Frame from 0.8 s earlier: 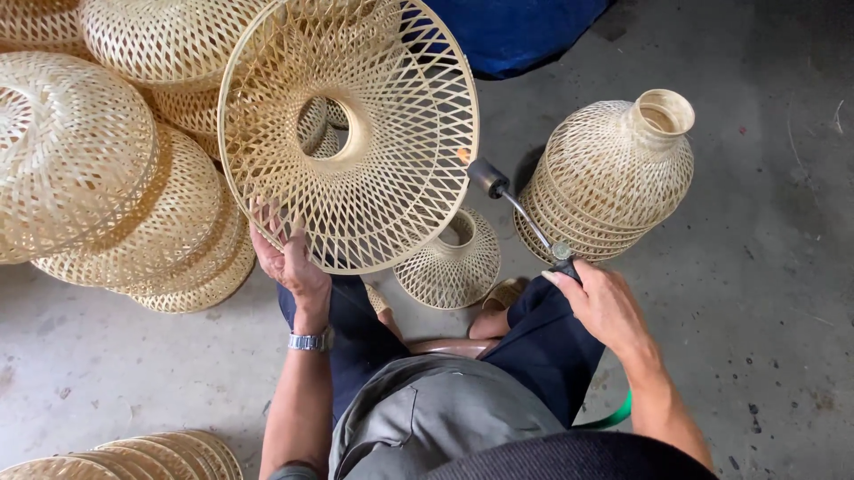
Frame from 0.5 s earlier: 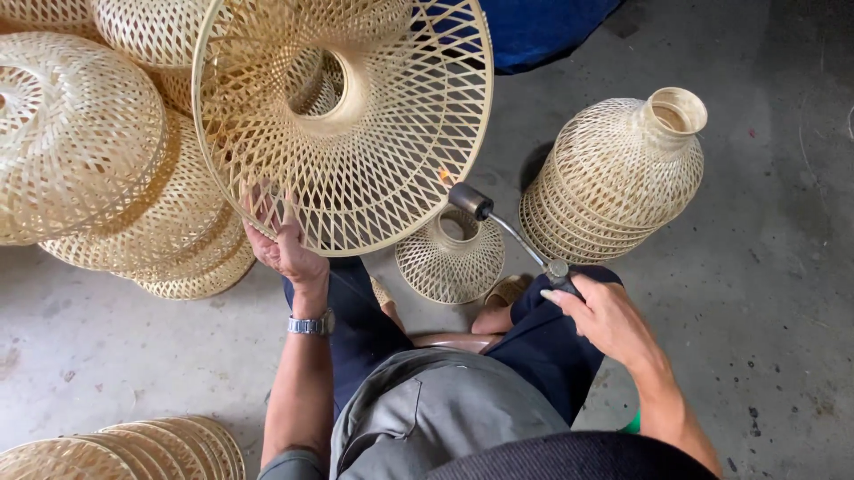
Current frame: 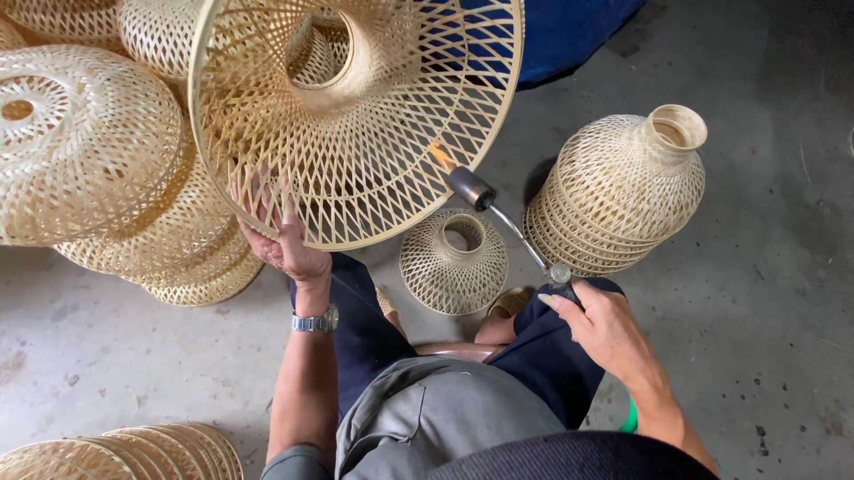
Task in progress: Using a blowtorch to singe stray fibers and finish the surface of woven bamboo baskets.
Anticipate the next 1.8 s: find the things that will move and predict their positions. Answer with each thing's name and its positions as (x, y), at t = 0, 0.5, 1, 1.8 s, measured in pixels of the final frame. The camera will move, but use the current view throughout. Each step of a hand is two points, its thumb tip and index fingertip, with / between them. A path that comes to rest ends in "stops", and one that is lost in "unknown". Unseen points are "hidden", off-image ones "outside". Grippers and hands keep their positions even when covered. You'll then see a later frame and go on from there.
wide woven bamboo shade: (354, 88) (395, 100) (400, 112) (425, 142)
blowtorch: (518, 233) (526, 168) (549, 171) (519, 146)
left hand: (285, 219)/(238, 187) (316, 220)/(272, 183) (324, 231)/(285, 196) (342, 239)/(320, 210)
right hand: (551, 297)/(565, 303) (540, 235)/(555, 239) (550, 242)/(561, 237) (524, 217)/(536, 214)

